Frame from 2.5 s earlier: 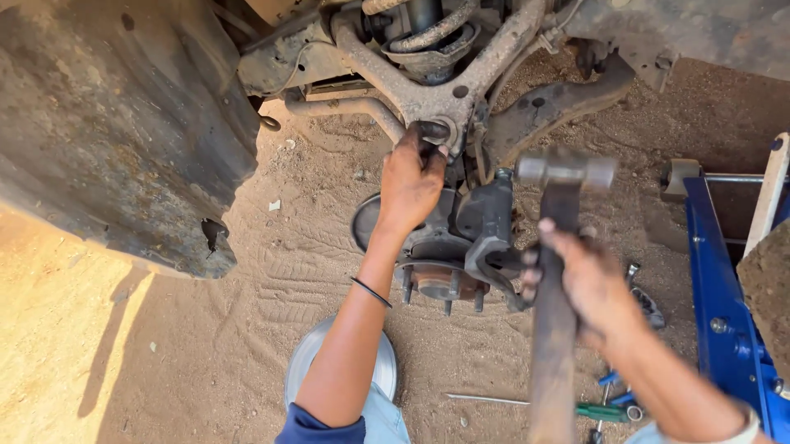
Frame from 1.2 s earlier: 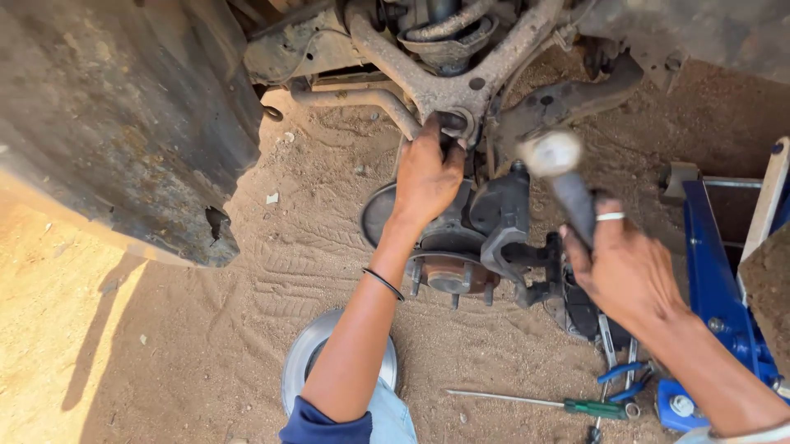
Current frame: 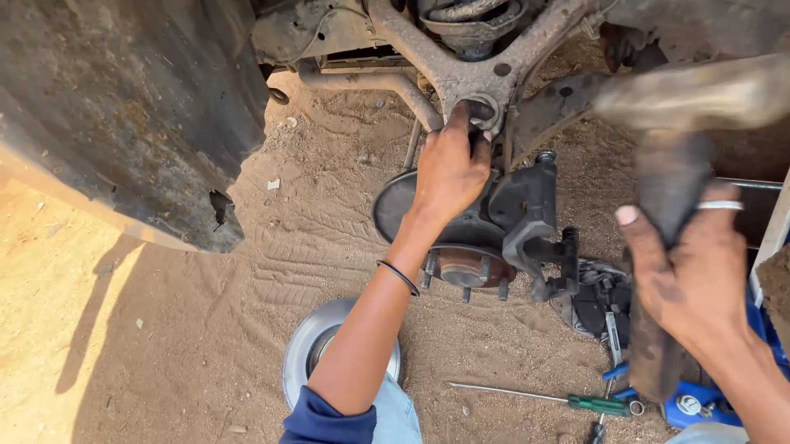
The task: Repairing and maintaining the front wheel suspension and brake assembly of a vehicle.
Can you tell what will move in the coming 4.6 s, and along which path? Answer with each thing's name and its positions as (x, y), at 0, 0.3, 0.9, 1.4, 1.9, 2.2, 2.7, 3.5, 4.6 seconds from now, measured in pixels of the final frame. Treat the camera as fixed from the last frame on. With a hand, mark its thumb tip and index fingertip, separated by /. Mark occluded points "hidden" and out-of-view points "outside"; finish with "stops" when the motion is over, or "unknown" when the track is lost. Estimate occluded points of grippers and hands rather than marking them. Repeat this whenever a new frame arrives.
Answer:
hammer with wooden handle: (670, 203) (708, 206) (682, 193) (690, 215) (633, 288) (624, 272) (625, 284) (644, 276) (630, 324)
left hand: (482, 136)/(469, 107) (480, 138)/(471, 112) (484, 140)/(469, 112) (488, 138)/(479, 118) (486, 145)/(481, 124) (545, 146)/(518, 160) (562, 172)/(529, 164) (543, 164)/(515, 159) (534, 141)/(528, 142)
right hand: (628, 204)/(680, 191) (663, 186)/(670, 197) (653, 175)/(679, 167) (676, 188)/(661, 201) (620, 223)/(607, 230) (605, 228)/(596, 236) (605, 233)/(599, 240) (609, 256)/(627, 262) (578, 405)/(571, 389)

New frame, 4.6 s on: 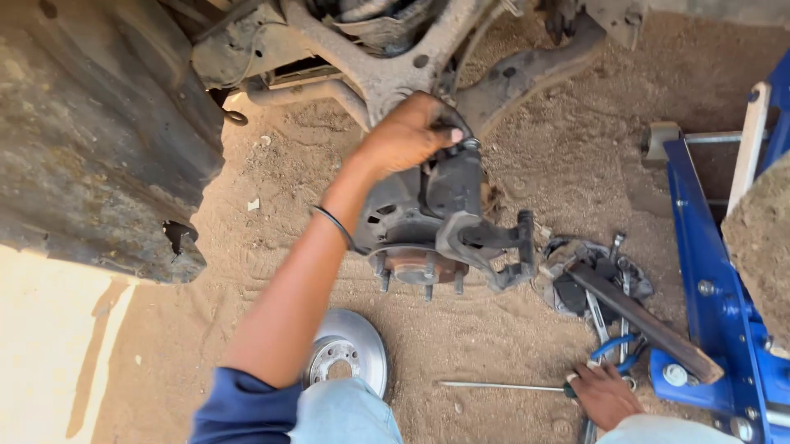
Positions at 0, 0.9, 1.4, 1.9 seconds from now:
long green-handled screwdriver: (553, 388) (527, 291) (524, 303) (559, 294)
wheel hub and steering knuckle assembly: (427, 229) (350, 264) stops
left hand: (463, 136)/(461, 137) (742, 335)/(706, 324) (747, 367)/(730, 347) outside

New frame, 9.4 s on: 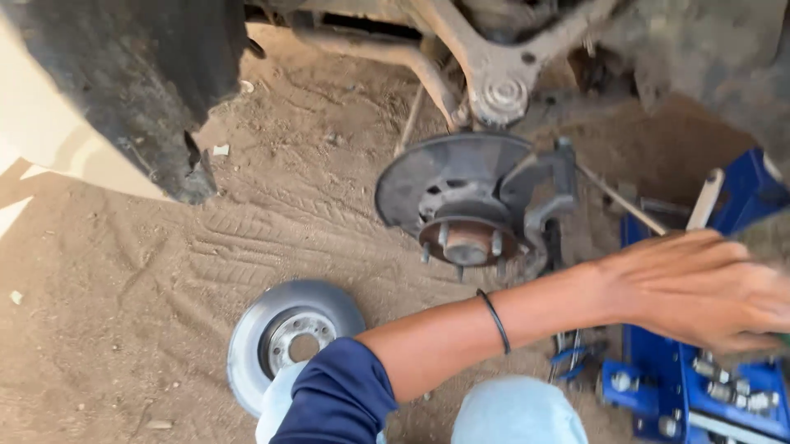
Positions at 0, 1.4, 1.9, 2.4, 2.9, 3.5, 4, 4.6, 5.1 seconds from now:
hammer with wooden handle: hidden (680, 111) (732, 96) (746, 98) (748, 132) (673, 131) (678, 189) (639, 207) (659, 186)
long green-handled screwdriver: (673, 237) (471, 16) (451, 23) (436, 25) (429, 19) (431, 11) (443, 17) (466, 1) (449, 22)
left hand: (777, 344)/(781, 327) (487, 17)/outside (462, 16)/outside (458, 12)/outside (451, 5)/outside outside outside outside (475, 3)/outside
right hand: (786, 443)/(752, 420) (562, 387)/(559, 385) (603, 291)/(597, 285) (573, 280)/(574, 286) (574, 275)/(578, 274) (643, 141)/(696, 145) (647, 149)/(672, 163) (609, 174)/(629, 184) (651, 150)/(655, 151)

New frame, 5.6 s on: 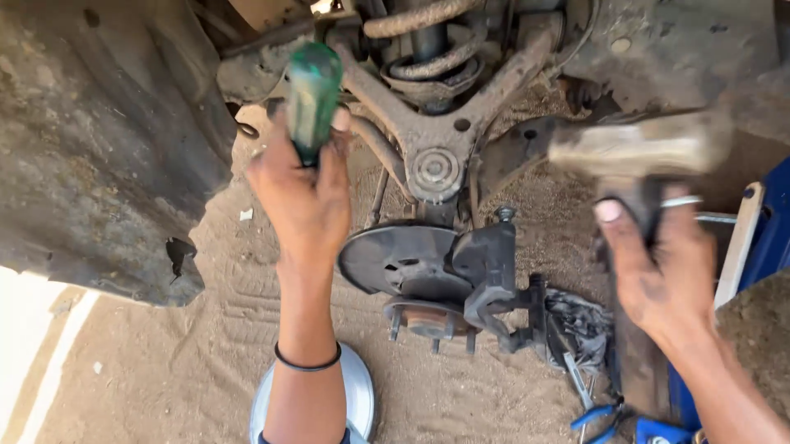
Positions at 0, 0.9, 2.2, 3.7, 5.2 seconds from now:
hammer with wooden handle: (639, 234) (657, 261) (596, 201) (572, 355) (577, 388)
long green-handled screwdriver: (309, 148) (294, 142) (268, 155) (366, 172) (355, 174)
left hand: (337, 118)/(322, 112) (326, 101)/(308, 92) (295, 107)/(278, 96) (386, 160)/(369, 135) (380, 159)/(368, 169)
right hand: (610, 208)/(634, 195) (629, 229)/(651, 218) (615, 216)/(672, 212) (577, 355)/(580, 343) (503, 202)/(516, 211)

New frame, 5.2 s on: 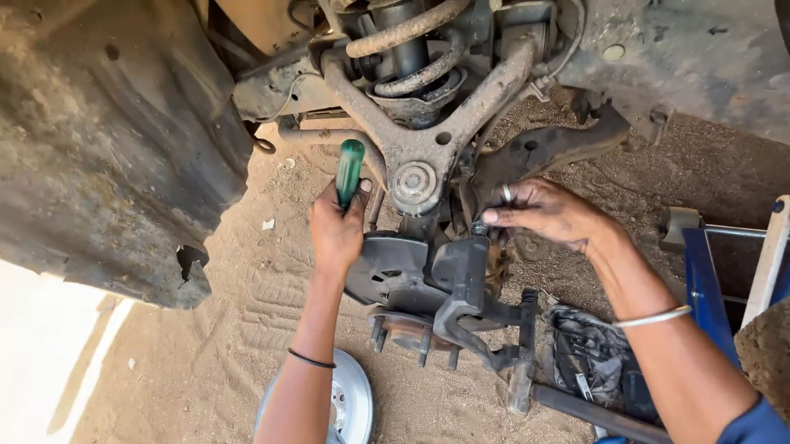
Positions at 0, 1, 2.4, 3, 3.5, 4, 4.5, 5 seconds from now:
long green-handled screwdriver: (344, 197) (357, 201) (359, 200) (356, 202) (356, 205) (355, 203) (360, 197) (373, 192)
steel bolt: (480, 227) (462, 245) (458, 250) (457, 250) (455, 255) (452, 257) (456, 256) (485, 225)
left hand: (366, 183)/(358, 192) (373, 191)/(366, 194) (372, 193)/(370, 192) (371, 194)/(364, 203) (373, 191)/(368, 203) (372, 190)/(367, 199) (374, 193)/(371, 195) (387, 192)/(379, 192)
right hand: (489, 220)/(504, 229) (498, 205)/(503, 205) (496, 213)/(528, 209) (506, 206)/(505, 216) (487, 204)/(525, 224) (489, 204)/(509, 216) (479, 210)/(504, 220) (495, 190)/(521, 195)

